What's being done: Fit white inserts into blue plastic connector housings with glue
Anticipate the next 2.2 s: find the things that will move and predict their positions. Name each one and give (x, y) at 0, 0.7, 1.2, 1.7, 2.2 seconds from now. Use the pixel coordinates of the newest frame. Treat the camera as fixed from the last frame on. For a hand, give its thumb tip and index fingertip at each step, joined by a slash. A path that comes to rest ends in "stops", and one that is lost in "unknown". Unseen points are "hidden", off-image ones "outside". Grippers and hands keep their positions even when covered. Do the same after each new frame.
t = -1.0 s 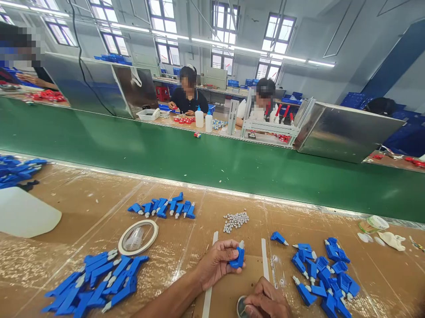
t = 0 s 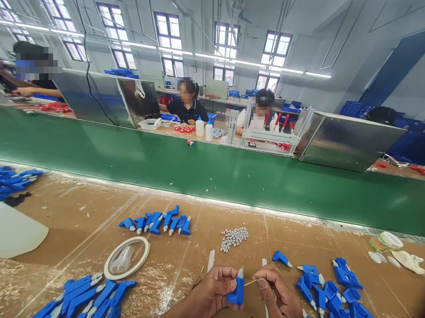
blue plastic connector housing: (237, 291) (237, 294) (238, 296) stops
thin wooden glue stick: (252, 282) (249, 283) (257, 284) (265, 285) (263, 285)
left hand: (240, 283)/(239, 288) (240, 286)/(240, 291) (240, 289)/(241, 291) (239, 290)/(242, 294) (240, 292)/(243, 294)

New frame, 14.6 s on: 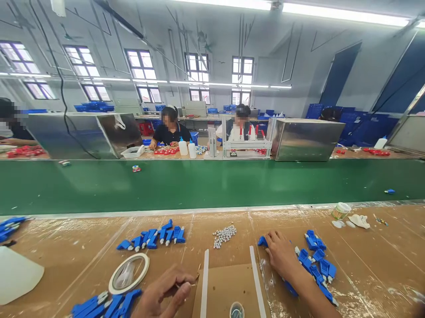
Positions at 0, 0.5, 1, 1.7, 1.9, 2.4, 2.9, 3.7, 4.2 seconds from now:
blue plastic connector housing: (262, 241) (241, 258) (220, 257) (217, 260) (217, 263) (217, 264) (217, 264) (223, 268) (221, 264)
thin wooden glue stick: hidden hidden hidden (238, 308) (238, 308) hidden hidden (242, 262) (238, 261)
right hand: (270, 247)/(262, 242) (246, 260)/(236, 255) (244, 287)/(243, 289) (239, 301)/(239, 306) (239, 299)/(238, 306) (238, 304)/(235, 314) (237, 301)/(238, 314) (250, 258)/(245, 264) (245, 257)/(241, 261)

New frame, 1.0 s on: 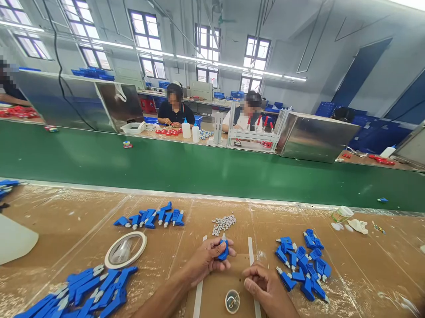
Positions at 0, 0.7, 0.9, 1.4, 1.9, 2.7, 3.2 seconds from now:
blue plastic connector housing: (223, 249) (220, 252) (219, 254) (220, 255) (220, 255) (225, 261) (224, 257)
thin wooden glue stick: hidden (234, 297) (234, 297) hidden hidden (243, 255) (239, 254)
left hand: (229, 243)/(232, 246) (225, 245)/(225, 251) (225, 246)/(222, 253) (223, 249)/(226, 251) (224, 253)/(227, 255) (231, 257)/(228, 271) (229, 255)/(228, 270)
right hand: (243, 279)/(240, 280) (235, 291)/(235, 294) (236, 289)/(234, 294) (234, 294)/(231, 302) (235, 291)/(234, 303) (252, 253)/(246, 257) (248, 251)/(242, 254)

